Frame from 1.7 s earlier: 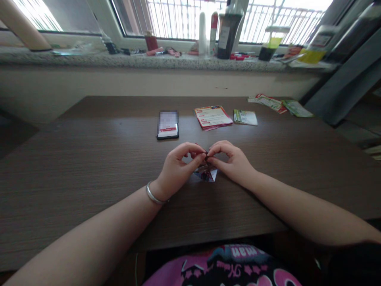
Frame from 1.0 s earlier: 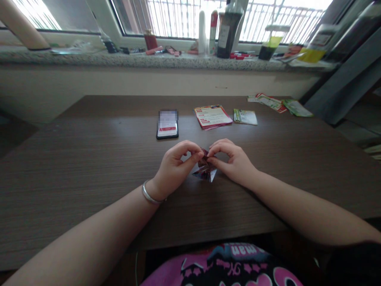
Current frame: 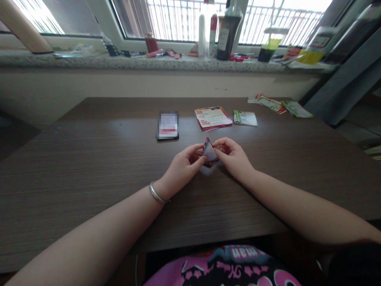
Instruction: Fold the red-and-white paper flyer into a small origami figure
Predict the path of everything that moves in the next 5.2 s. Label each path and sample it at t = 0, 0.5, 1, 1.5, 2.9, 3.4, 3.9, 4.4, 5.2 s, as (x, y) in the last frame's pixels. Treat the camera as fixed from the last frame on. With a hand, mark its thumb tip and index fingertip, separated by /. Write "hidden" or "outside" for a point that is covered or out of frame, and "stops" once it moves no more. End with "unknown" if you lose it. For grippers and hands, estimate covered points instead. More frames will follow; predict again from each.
folded printed paper origami figure: (209, 156) (205, 154) (210, 154) (210, 155) (207, 154) (208, 155) (205, 159) (204, 160) (202, 162)
left hand: (208, 159)/(209, 147) (206, 155)/(210, 152) (206, 168)/(213, 163) (210, 175)/(218, 165) (203, 176)/(214, 163) (201, 175)/(208, 158) (200, 168)/(205, 165) (197, 163)/(198, 161) (196, 163)/(197, 157)
right hand: (211, 150)/(212, 147) (208, 155)/(209, 148) (215, 152)/(212, 151) (213, 151)/(206, 145) (213, 151)/(210, 142) (213, 156)/(208, 151) (210, 169)/(208, 160) (214, 163)/(210, 162) (212, 163)/(209, 158)

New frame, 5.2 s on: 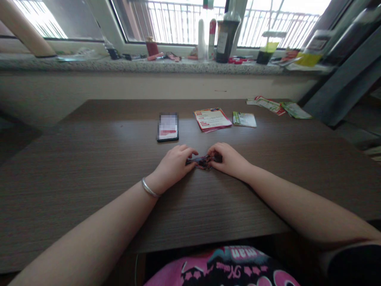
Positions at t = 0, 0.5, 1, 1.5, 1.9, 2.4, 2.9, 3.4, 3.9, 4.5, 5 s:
left hand: (195, 163)/(197, 157) (197, 162)/(195, 163) (189, 161)/(186, 163) (199, 171)/(202, 164) (200, 163)/(200, 162) (200, 163)/(200, 162) (195, 168)/(199, 168) (200, 169)/(204, 166) (200, 166)/(201, 161) (200, 165)/(200, 154) (201, 163)/(199, 153)
right hand: (211, 163)/(208, 158) (208, 163)/(209, 163) (213, 162)/(214, 163) (214, 160)/(215, 161) (212, 158)/(211, 156) (209, 162)/(208, 157) (211, 168)/(208, 168) (210, 164)/(206, 158) (210, 164)/(214, 165) (208, 165)/(213, 163) (207, 164)/(205, 153)

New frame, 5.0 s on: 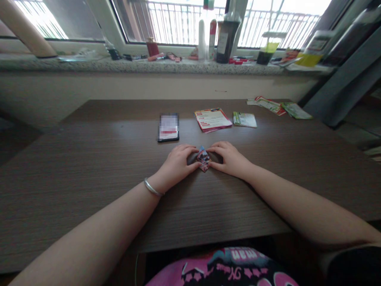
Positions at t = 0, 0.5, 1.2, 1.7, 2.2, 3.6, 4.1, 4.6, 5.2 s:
folded printed paper origami figure: (204, 160) (205, 158) (205, 157) (205, 153) (208, 158) (206, 160) (207, 162) (209, 161) (212, 162)
left hand: (201, 163)/(199, 153) (199, 163)/(201, 153) (198, 161)/(200, 159) (198, 159)/(200, 160) (198, 164)/(208, 161) (200, 161)/(204, 155) (203, 167)/(202, 155) (204, 167)/(205, 158) (205, 163)/(208, 162)
right hand: (208, 165)/(206, 153) (209, 165)/(206, 156) (209, 160)/(208, 160) (212, 158)/(208, 159) (215, 162)/(210, 161) (214, 168)/(208, 156) (213, 166)/(208, 154) (212, 168)/(211, 163) (214, 167)/(214, 160)

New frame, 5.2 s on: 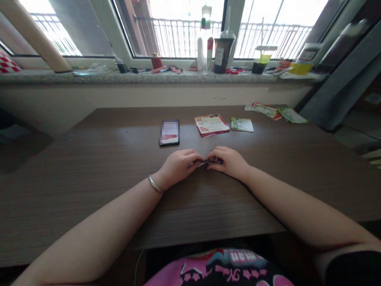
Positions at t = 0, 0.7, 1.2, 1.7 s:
right hand: (208, 166)/(208, 161) (214, 159)/(208, 158) (213, 163)/(212, 162) (207, 163)/(208, 158)

